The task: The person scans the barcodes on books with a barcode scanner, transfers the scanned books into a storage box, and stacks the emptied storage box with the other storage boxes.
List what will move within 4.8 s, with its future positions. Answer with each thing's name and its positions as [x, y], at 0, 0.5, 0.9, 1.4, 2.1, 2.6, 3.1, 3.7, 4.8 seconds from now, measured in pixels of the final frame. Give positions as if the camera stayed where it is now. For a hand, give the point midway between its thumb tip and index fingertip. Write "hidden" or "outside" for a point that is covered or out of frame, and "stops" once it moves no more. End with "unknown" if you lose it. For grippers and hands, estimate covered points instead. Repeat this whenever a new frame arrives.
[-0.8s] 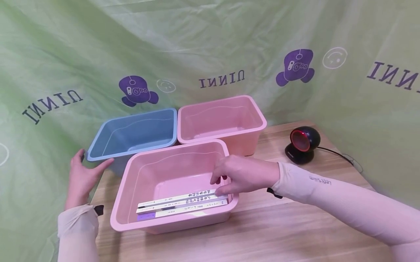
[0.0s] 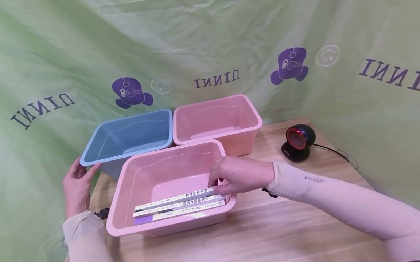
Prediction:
white book with scientist and globe cover: [178, 198] [179, 196] [178, 196] [176, 194] [169, 182] [179, 158] [205, 148] [239, 137] [287, 168]
right hand: [213, 193] [214, 192] [210, 188] [205, 187] [210, 169] [229, 151] [249, 144] [277, 141] [315, 167]

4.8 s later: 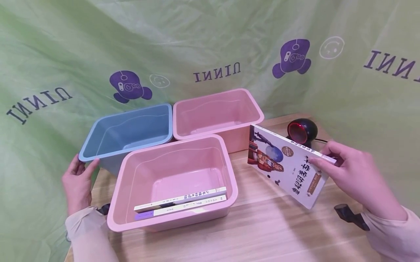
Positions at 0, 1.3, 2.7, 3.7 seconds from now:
white book with scientist and globe cover: [289, 164] [295, 170] [297, 167] [279, 153]
right hand: [317, 162] [322, 160] [322, 162] [313, 153]

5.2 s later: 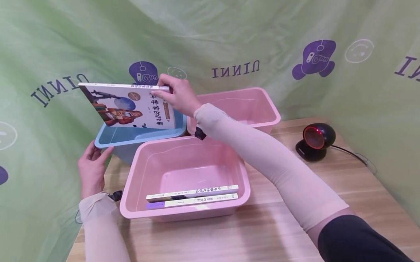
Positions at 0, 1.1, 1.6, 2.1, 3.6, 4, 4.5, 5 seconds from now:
white book with scientist and globe cover: [130, 106] [140, 134] [141, 136] stops
right hand: [156, 91] [160, 132] [162, 134] [161, 130] [224, 189] [224, 191] [220, 189] [218, 184]

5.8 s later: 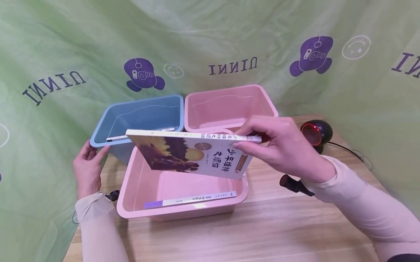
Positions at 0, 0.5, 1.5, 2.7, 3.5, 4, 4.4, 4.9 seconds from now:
white book with yellow sunset cover: [194, 153] [215, 137] [298, 134] [313, 169] [309, 169] [295, 136] [255, 109] [172, 106]
right hand: [237, 146] [258, 131] [336, 135] [344, 160] [339, 161] [332, 133] [291, 102] [198, 86]

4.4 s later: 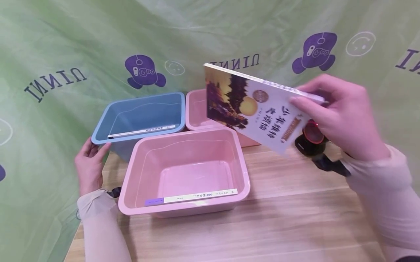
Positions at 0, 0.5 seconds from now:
white book with yellow sunset cover: [257, 107] [173, 103]
right hand: [294, 99] [199, 83]

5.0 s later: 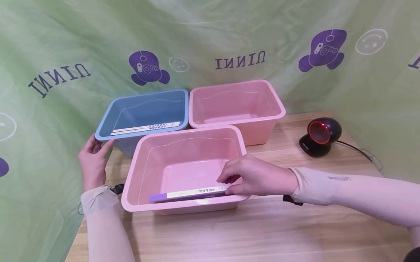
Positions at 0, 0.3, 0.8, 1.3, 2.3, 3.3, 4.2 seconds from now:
purple book: [194, 194] [195, 192] [192, 192] [189, 187] [235, 141] [312, 135] [317, 160]
right hand: [224, 190] [223, 191] [222, 192] [217, 180] [272, 123] [352, 120] [349, 145]

